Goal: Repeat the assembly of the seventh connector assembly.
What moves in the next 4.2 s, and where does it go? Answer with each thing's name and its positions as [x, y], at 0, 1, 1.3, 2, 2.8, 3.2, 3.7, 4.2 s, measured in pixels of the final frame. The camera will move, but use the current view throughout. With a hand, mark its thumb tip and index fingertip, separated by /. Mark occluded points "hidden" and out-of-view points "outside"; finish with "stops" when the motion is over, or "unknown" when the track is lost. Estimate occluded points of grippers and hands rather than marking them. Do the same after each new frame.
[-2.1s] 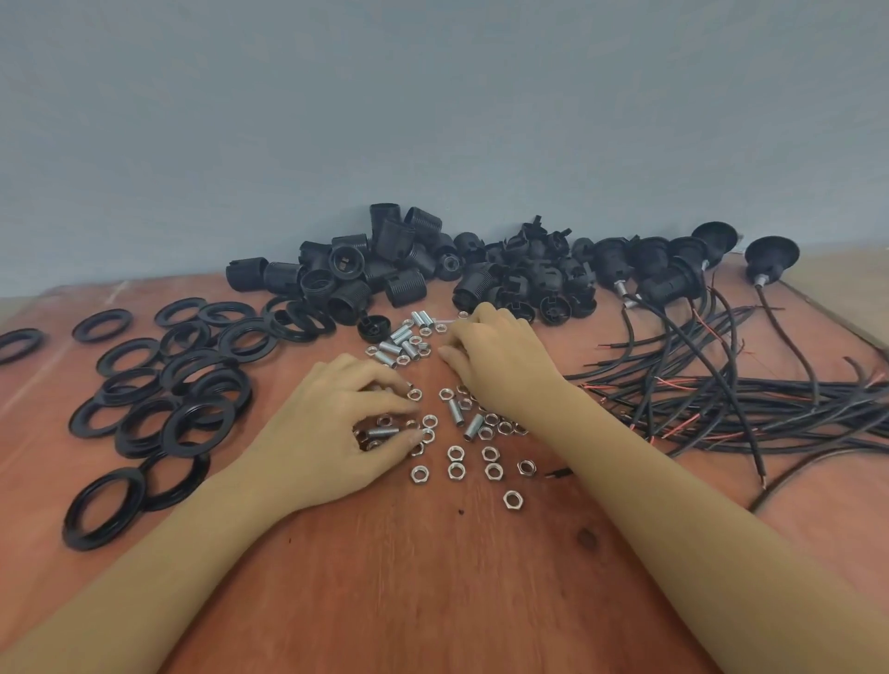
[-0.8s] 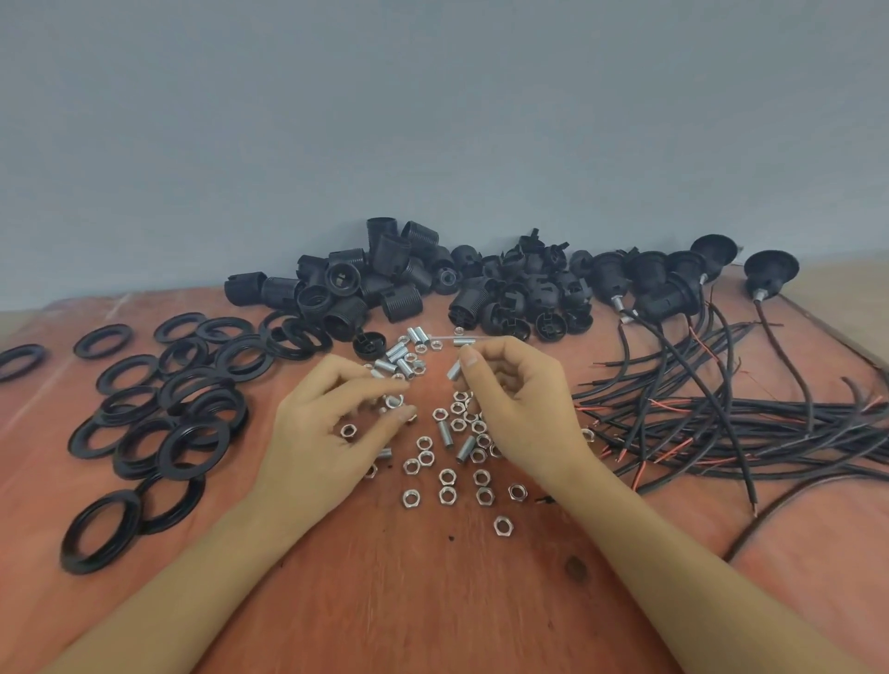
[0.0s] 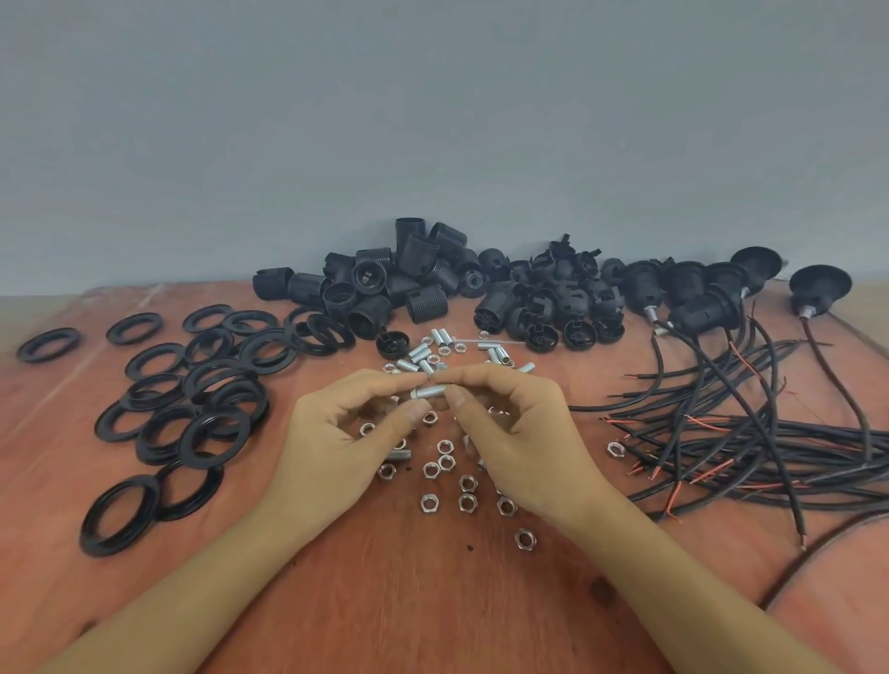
silver threaded tube: [431, 392] [434, 390] [431, 394] [431, 397] [425, 401] [441, 414] [437, 418] hidden
silver hex nut: [414, 395] [417, 391] [415, 396] [416, 398] [416, 401] [426, 409] [425, 416] hidden
left hand: [422, 403]/[430, 371] [420, 398]/[431, 374] [425, 404]/[432, 369] [414, 391]/[432, 399] [422, 412]/[427, 382] [433, 420]/[437, 394] [432, 423]/[436, 391] [436, 431]/[438, 396]
right hand: [450, 392]/[429, 379] [454, 391]/[432, 377] [450, 392]/[430, 381] [447, 397]/[426, 380] [435, 389]/[428, 404] [446, 378]/[454, 449] [439, 387]/[456, 449] [433, 396]/[439, 436]

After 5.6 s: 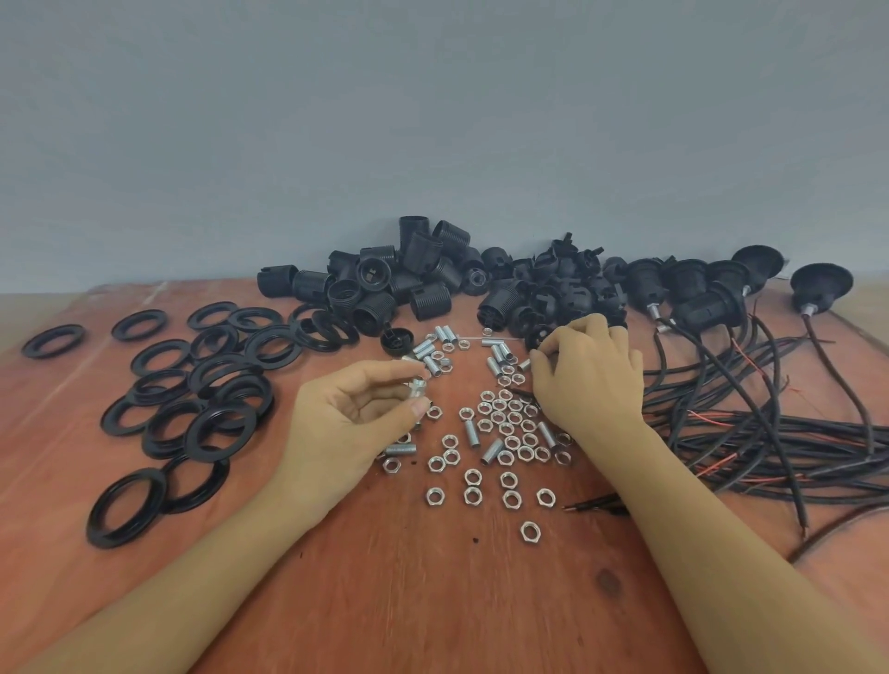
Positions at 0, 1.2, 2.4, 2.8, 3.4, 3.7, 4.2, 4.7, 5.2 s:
black pronged socket cap: [539, 338] [538, 363] [447, 393] [460, 399] [428, 371] [462, 350] [461, 363] [440, 383] [440, 390]
right hand: [539, 347]/[544, 348] [515, 369]/[513, 339] [461, 380]/[442, 374] [462, 365]/[452, 433] [455, 378]/[439, 376] [452, 397]/[456, 347] [455, 376]/[456, 356] [440, 409]/[455, 350] [442, 415]/[439, 365]

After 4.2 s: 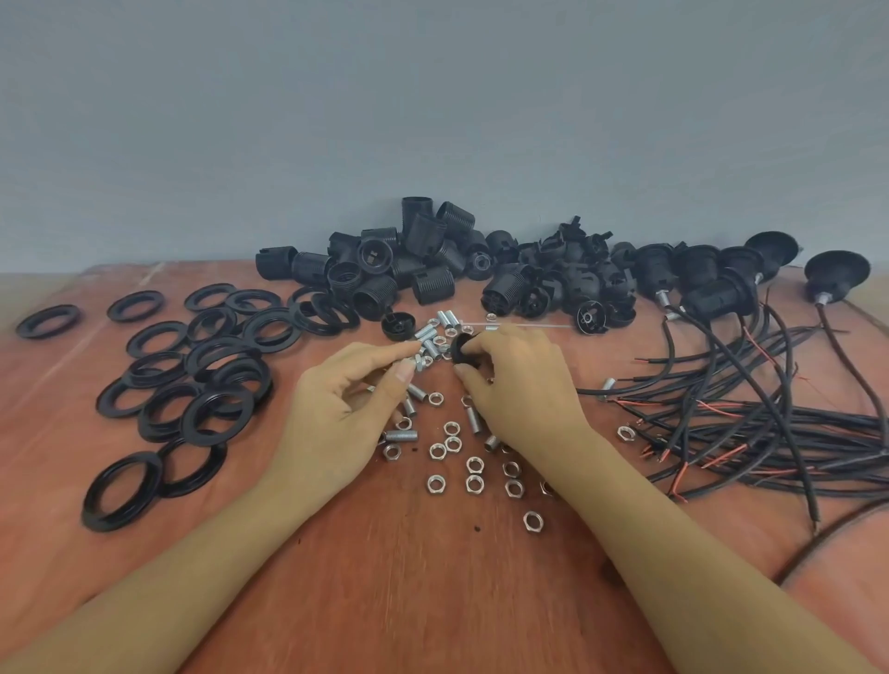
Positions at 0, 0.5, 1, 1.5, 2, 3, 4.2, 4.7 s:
black pronged socket cap: [464, 349] [444, 368] [445, 376] [445, 380] [448, 375] [438, 355] [445, 362] [444, 361]
black lamp socket with ring and cable: [720, 296] [720, 296] [720, 296] [720, 296] [720, 296] [720, 296] [704, 311] [717, 303]
left hand: [409, 366]/[424, 343] [412, 373]/[418, 352] [416, 382]/[424, 366] [415, 381]/[426, 364] [416, 359]/[431, 352] [415, 369]/[423, 382] [422, 374]/[427, 385] [421, 375]/[426, 382]
right hand: [458, 362]/[459, 342] [442, 395]/[458, 335] [444, 402]/[442, 350] [450, 386]/[444, 355] [452, 365]/[443, 361] [573, 396]/[567, 381] [550, 336]/[555, 321] [632, 354]/[657, 332]

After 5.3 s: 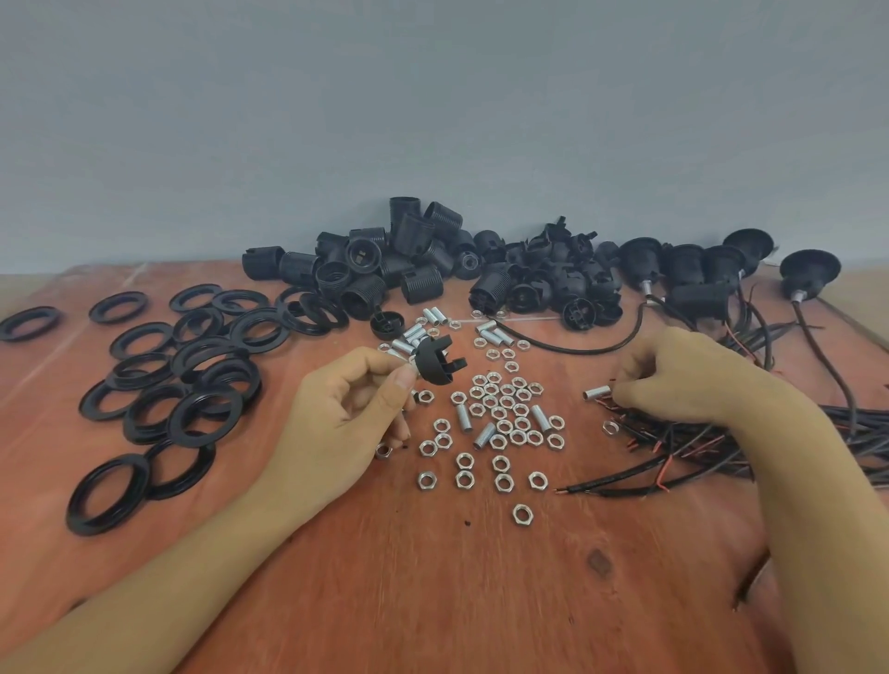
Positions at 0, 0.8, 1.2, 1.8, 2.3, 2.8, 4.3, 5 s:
silver threaded tube: [410, 361] [411, 363] [412, 364] [419, 371] [424, 378] [423, 379] [405, 363] [413, 376]
black pronged socket cap: [435, 360] [435, 363] [435, 364] [441, 370] [446, 374] [446, 375] [431, 364] [440, 379]
black lamp socket with ring and cable: [682, 264] [696, 277] [687, 271] [687, 271] [681, 259] [695, 261] stops
black lamp socket with ring and cable: [722, 264] [730, 305] [735, 289] [734, 287] [731, 288] stops
black lamp socket with ring and cable: [696, 302] [662, 304] [652, 295] [636, 280] stops
left hand: [410, 372]/[416, 381] [412, 377]/[416, 374] [414, 376]/[416, 373] [419, 382]/[422, 376] [422, 386]/[430, 379] [421, 389]/[424, 383] [404, 373]/[413, 357] [412, 386]/[422, 369]
right hand: [614, 397]/[623, 404] [535, 329]/[529, 318] [633, 296]/[635, 291] [683, 345]/[716, 330] [670, 315]/[689, 271] [648, 325]/[647, 287] [475, 374]/[467, 363] [470, 385]/[461, 377]

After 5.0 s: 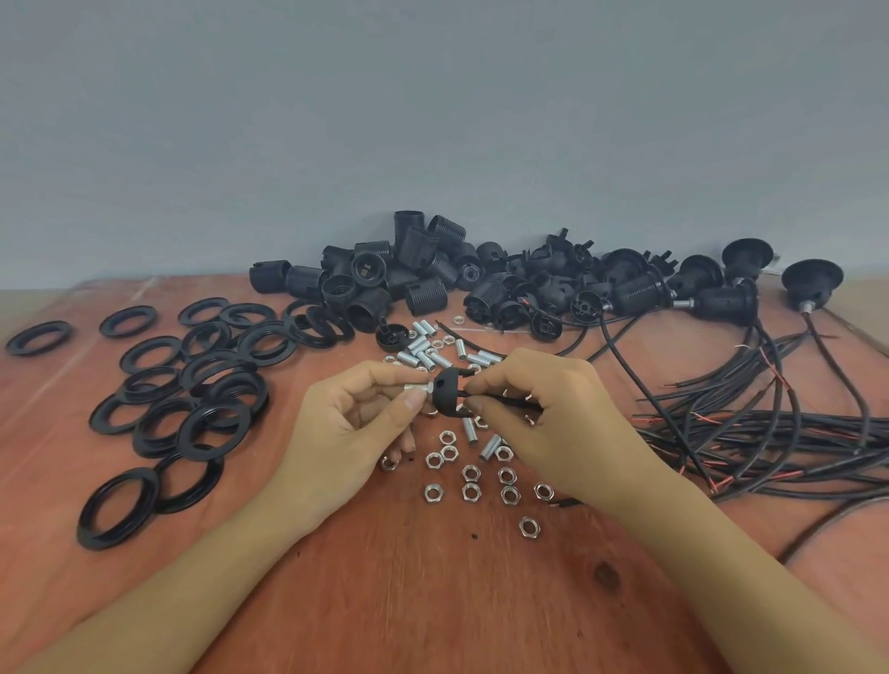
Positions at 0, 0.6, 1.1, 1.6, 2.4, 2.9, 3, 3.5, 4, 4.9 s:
silver threaded tube: [420, 389] [419, 384] [411, 377] [427, 412] [426, 386] [443, 422] [452, 440] [455, 449] hidden hidden
silver hex nut: [431, 389] [428, 382] [418, 376] [438, 411] [435, 383] [453, 419] [464, 436] [464, 442] hidden hidden
black pronged socket cap: [446, 392] [446, 379] [435, 371] [456, 407] [453, 379] [471, 412] [482, 428] [477, 429] [469, 442] [411, 425]
black two-core cable: [521, 403] [485, 386] [490, 378] [496, 400] [497, 375] [498, 403] [424, 451] [258, 525] [253, 528] [282, 551]
left hand: [419, 400]/[429, 382] [416, 394]/[424, 377] [405, 383]/[400, 374] [431, 420]/[436, 404] [420, 397]/[431, 361] [444, 431]/[457, 390] [464, 444]/[492, 400] [472, 452]/[491, 385] [488, 461]/[470, 407] [426, 395]/[425, 416]
right hand: [476, 398]/[467, 390] [497, 380]/[496, 380] [530, 366]/[508, 331] [513, 378]/[505, 345] [530, 337]/[517, 333] [515, 369]/[502, 358] [507, 379]/[493, 365] [486, 381]/[486, 357] [474, 388]/[473, 355] [507, 385]/[499, 369]

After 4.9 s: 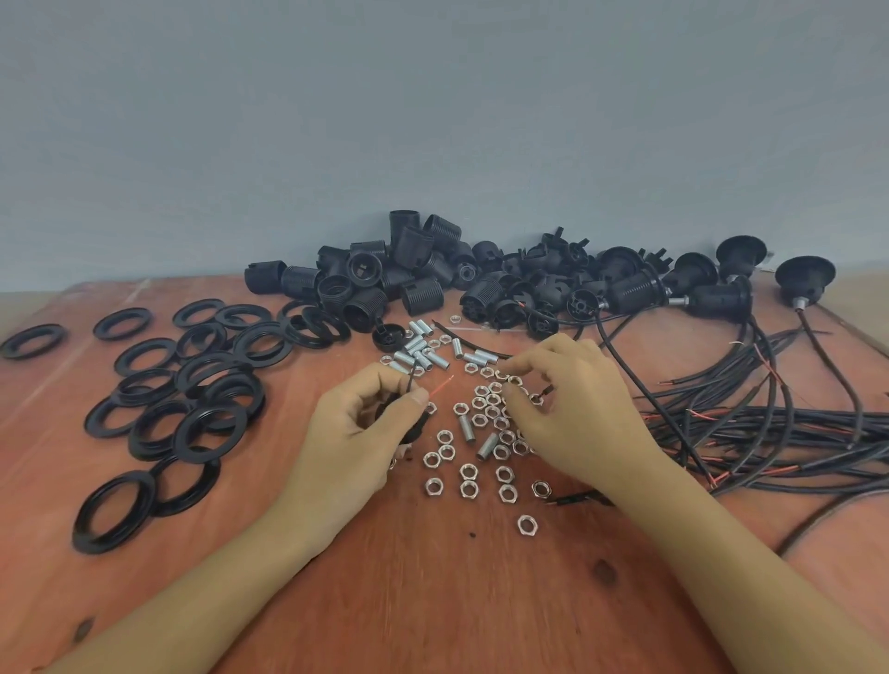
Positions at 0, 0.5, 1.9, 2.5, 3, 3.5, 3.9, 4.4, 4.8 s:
black pronged socket cap: [408, 424] [391, 415] [372, 405] [365, 397] [354, 401] [372, 430] [375, 436] [371, 428] [373, 427]
black two-core cable: [280, 551] [294, 562] [291, 557] [383, 365] [378, 368] [399, 391] [400, 395] [387, 386] [388, 385]
black cylindrical socket body: [422, 295] [422, 295] [418, 297] [467, 329] [470, 352] [476, 395] [466, 397] [461, 394] [456, 397]
left hand: [423, 394]/[422, 415] [404, 380]/[408, 396] [395, 370]/[402, 386] [402, 370]/[411, 377] [405, 370]/[411, 383] [431, 397]/[433, 410] [437, 400]/[445, 407] [429, 390]/[432, 400] [430, 396]/[434, 403]
right hand: [504, 383]/[495, 367] [476, 392]/[473, 365] [436, 299]/[430, 271] [487, 306]/[459, 318] [475, 340]/[459, 332] [475, 348]/[441, 370] [472, 346]/[440, 378] [471, 343]/[444, 367] [464, 345]/[443, 376]

